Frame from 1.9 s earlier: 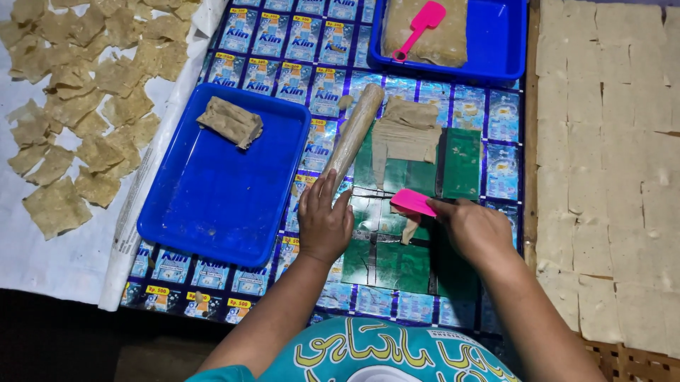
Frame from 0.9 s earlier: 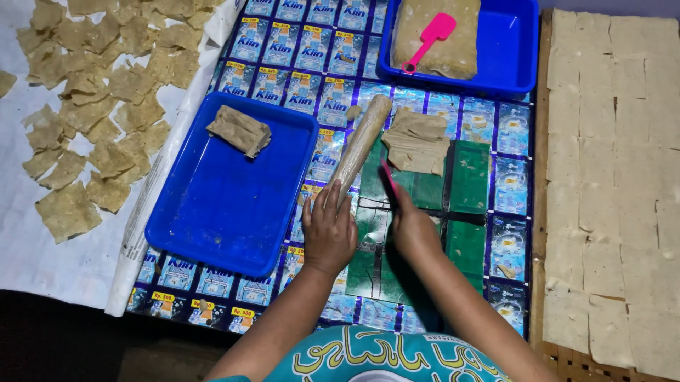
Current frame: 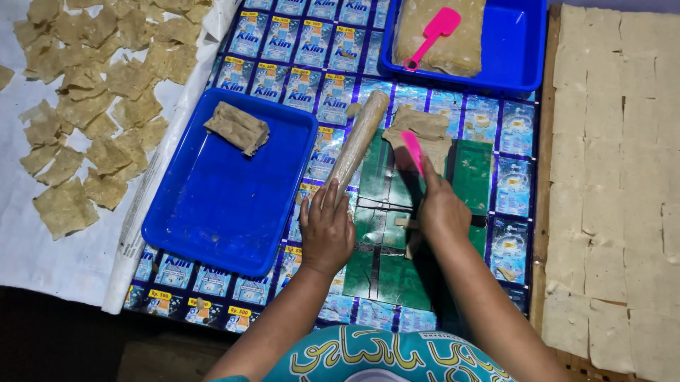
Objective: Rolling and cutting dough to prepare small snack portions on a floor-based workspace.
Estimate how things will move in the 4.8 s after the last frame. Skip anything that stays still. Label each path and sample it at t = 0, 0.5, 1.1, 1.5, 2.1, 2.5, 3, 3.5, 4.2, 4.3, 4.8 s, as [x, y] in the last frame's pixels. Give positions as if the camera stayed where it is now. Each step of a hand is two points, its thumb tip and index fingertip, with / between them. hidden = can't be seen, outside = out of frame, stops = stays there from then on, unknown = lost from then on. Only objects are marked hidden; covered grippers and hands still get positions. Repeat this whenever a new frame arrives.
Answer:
plastic-wrapped rolling pin: [353, 149] [350, 136] [412, 153] [410, 129] [406, 148] [411, 173] [408, 145] [408, 141] [413, 174] [417, 181] [423, 184]
pink plastic spatula: [421, 170] [383, 245] [382, 241] [382, 241] [382, 241] [382, 241] [382, 241] [382, 241] [382, 241] [382, 241] [394, 246]
left hand: [348, 215]/[348, 196] [342, 192]/[323, 160] [377, 172]/[393, 139] [385, 100]/[374, 73] [377, 131]/[374, 111] [377, 170]/[374, 145] [378, 116]/[370, 94] [374, 110]/[366, 82] [376, 181]/[373, 154] [376, 191]/[373, 161] [385, 200]/[378, 171]
right hand: [428, 198]/[425, 159] [391, 263]/[381, 238] [448, 132]/[463, 141] [450, 108]/[464, 79] [440, 146]/[455, 123] [438, 195]/[460, 160] [443, 126]/[462, 106] [441, 109]/[458, 83] [437, 191]/[459, 157] [438, 202]/[460, 167] [408, 237]/[411, 225]

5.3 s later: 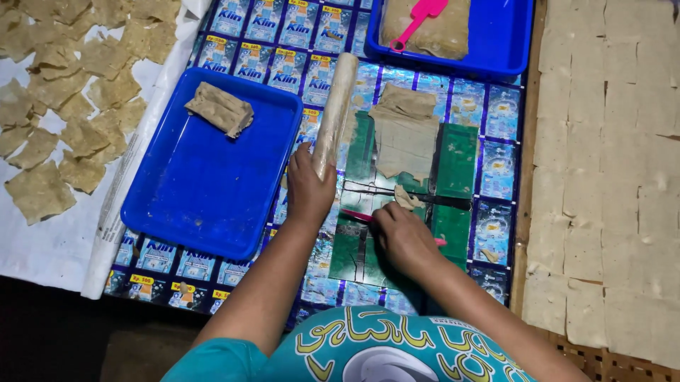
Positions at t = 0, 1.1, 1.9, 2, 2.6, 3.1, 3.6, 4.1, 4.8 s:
pink plastic spatula: [377, 222] [442, 163] [476, 178] [468, 191] [437, 201] [443, 170] [420, 173] [388, 196] [390, 157]
right hand: [380, 231]/[377, 219] [437, 163]/[441, 162] [465, 181]/[477, 177] [459, 193]/[471, 197] [431, 201]/[440, 204] [437, 169]/[446, 171] [416, 171]/[425, 171] [382, 194]/[391, 194] [385, 153]/[394, 154]

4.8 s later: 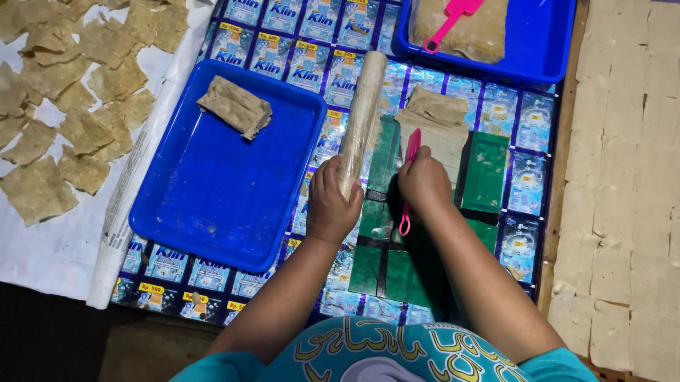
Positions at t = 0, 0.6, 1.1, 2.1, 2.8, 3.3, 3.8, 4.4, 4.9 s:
plastic-wrapped rolling pin: [361, 123] [359, 124] [360, 124] [360, 123] [359, 129] [359, 130] [363, 138] [368, 134] [368, 134]
pink plastic spatula: [410, 166] [511, 149] [498, 148] [483, 215] [444, 233] [420, 224] [493, 236] [501, 195] [483, 204]
thin cut dough square: hidden hidden hidden [432, 168] [432, 168] [432, 168] [432, 168] [430, 157] [416, 153]
left hand: [356, 182]/[342, 157] [356, 185]/[340, 158] [356, 183]/[340, 157] [354, 181]/[341, 157] [354, 189]/[341, 165] [356, 191]/[341, 168] [385, 207]/[378, 180] [456, 180]/[455, 165] [414, 136]/[416, 130]
right hand: [410, 164]/[418, 165] [513, 148]/[516, 147] [498, 149]/[500, 146] [479, 214]/[481, 225] [444, 243]/[447, 240] [426, 246]/[423, 219] [494, 245]/[477, 228] [493, 188]/[501, 198] [481, 216]/[491, 189]

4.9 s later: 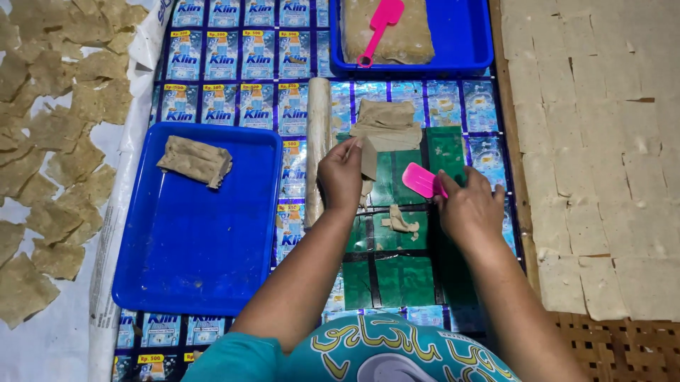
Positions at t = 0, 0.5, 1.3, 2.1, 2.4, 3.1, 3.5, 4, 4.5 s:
pink plastic spatula: [439, 190] [454, 193] stops
thin cut dough square: [365, 159] [428, 191] [650, 308] outside outside outside outside outside outside
left hand: [358, 145]/[359, 140] [411, 175]/[412, 169] [540, 259]/[547, 253] [553, 267]/[556, 263] stops
right hand: [439, 200]/[441, 174] [470, 187]/[444, 185] outside/[668, 299] outside outside outside outside outside outside

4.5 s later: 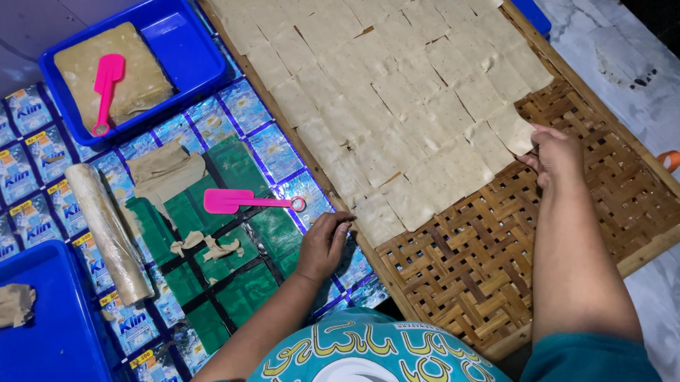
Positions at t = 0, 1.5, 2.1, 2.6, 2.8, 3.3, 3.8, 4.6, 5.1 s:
plastic-wrapped rolling pin: [108, 232] [108, 232] [108, 232] [108, 232] [108, 232] [108, 232] [108, 232] [167, 213] [191, 187]
pink plastic spatula: [250, 202] [250, 202] [245, 195] [230, 172] [219, 175] [211, 180] [247, 164] [254, 158] [259, 155]
partly flattened dough piece: [166, 173] [166, 173] [166, 173] [161, 178] [163, 178] [154, 189] [166, 193] [155, 191] [155, 191]
thin cut dough square: [513, 131] [507, 147] hidden hidden hidden hidden hidden hidden hidden
left hand: [346, 225]/[350, 219] [306, 241]/[309, 227] [150, 266]/[138, 249] [145, 199]/[128, 187] [156, 189]/[140, 181] [129, 196]/[113, 194] [148, 202]/[135, 196] [156, 225]/[145, 189] [126, 191]/[125, 195]
right hand: [538, 137]/[534, 127] [364, 184]/[372, 187] [277, 195]/[273, 185] [242, 179]/[249, 176] [228, 181]/[230, 174] [221, 190]/[220, 182] [254, 178]/[255, 169] [166, 173]/[186, 163] [187, 153]/[208, 155]

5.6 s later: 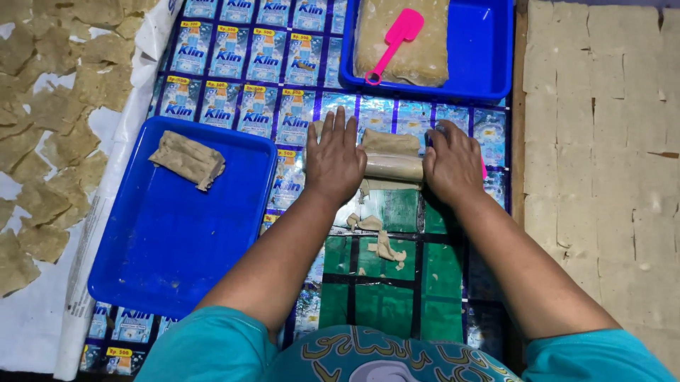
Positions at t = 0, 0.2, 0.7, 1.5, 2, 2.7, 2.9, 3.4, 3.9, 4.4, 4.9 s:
plastic-wrapped rolling pin: [390, 167] [389, 173] [387, 176] [389, 162] [382, 198] [381, 153] [384, 145] [378, 176] [323, 155] [316, 159] [314, 158]
pink plastic spatula: [483, 170] [483, 170] [483, 170] [483, 170] [483, 170] [483, 170] [483, 170] [476, 180] [464, 207] [428, 227] [429, 200]
left hand: [359, 148]/[352, 121] [358, 159]/[348, 135] [358, 173]/[347, 146] [356, 137]/[353, 109] [348, 203]/[346, 173] [353, 127]/[346, 99] [358, 114]/[342, 87] [346, 192]/[338, 164] [316, 204]/[297, 179] [318, 210]/[304, 188] [318, 211]/[305, 189]
right hand: [431, 148]/[431, 133] [426, 158]/[431, 137] [419, 170]/[433, 142] [421, 141]/[429, 117] [409, 208]/[434, 174] [414, 124]/[428, 98] [418, 110]/[435, 83] [465, 184]/[489, 187] [456, 213]/[469, 212] [423, 230]/[429, 241] [425, 204]/[430, 215]

